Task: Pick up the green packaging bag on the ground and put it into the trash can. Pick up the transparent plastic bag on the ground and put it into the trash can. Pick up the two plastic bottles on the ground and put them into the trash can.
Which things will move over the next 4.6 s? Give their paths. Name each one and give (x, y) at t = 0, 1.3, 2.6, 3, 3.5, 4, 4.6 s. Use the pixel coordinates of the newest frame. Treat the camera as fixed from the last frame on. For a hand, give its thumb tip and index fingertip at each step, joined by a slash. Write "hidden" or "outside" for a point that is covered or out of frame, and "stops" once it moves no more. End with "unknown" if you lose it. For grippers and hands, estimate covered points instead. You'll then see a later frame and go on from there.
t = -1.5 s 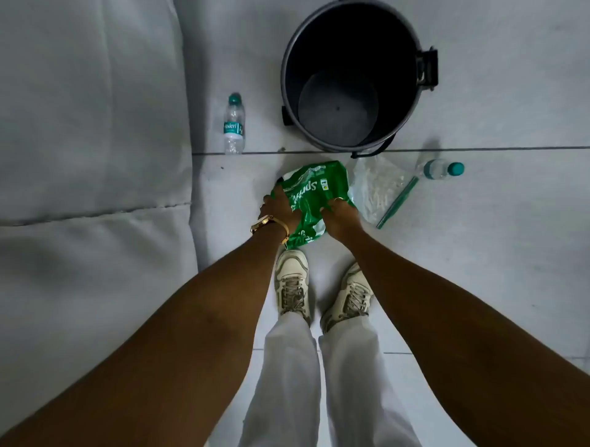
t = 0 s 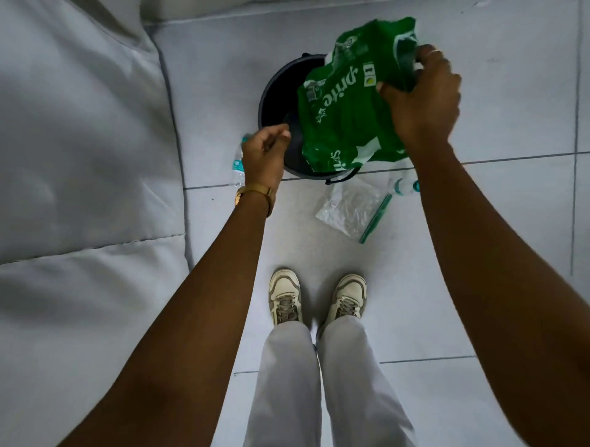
green Sprite packaging bag: (358, 97) (332, 108) stops
transparent zip bag with green strip: (355, 210) (356, 204) (303, 136) (318, 142) (318, 142) (318, 142) hidden
small plastic bottle with teal cap: (240, 161) (240, 161) (255, 161) (238, 177) (275, 127) (307, 134) (297, 132)
small plastic bottle with teal cap: (403, 186) (403, 186) (403, 186) (403, 186) (403, 186) (399, 188) (317, 133)
left hand: (282, 137)/(283, 132) (332, 220)/(330, 215) (275, 162)/(248, 167) (263, 186)/(242, 180) (298, 142)/(264, 106) (307, 153)/(294, 118) (274, 165)/(257, 123)
right hand: (375, 83)/(405, 57) (355, 215)/(354, 215) (300, 130)/(315, 105) (413, 167)/(428, 155) (393, 205)/(416, 174) (405, 197)/(416, 177) (322, 144)/(329, 118)

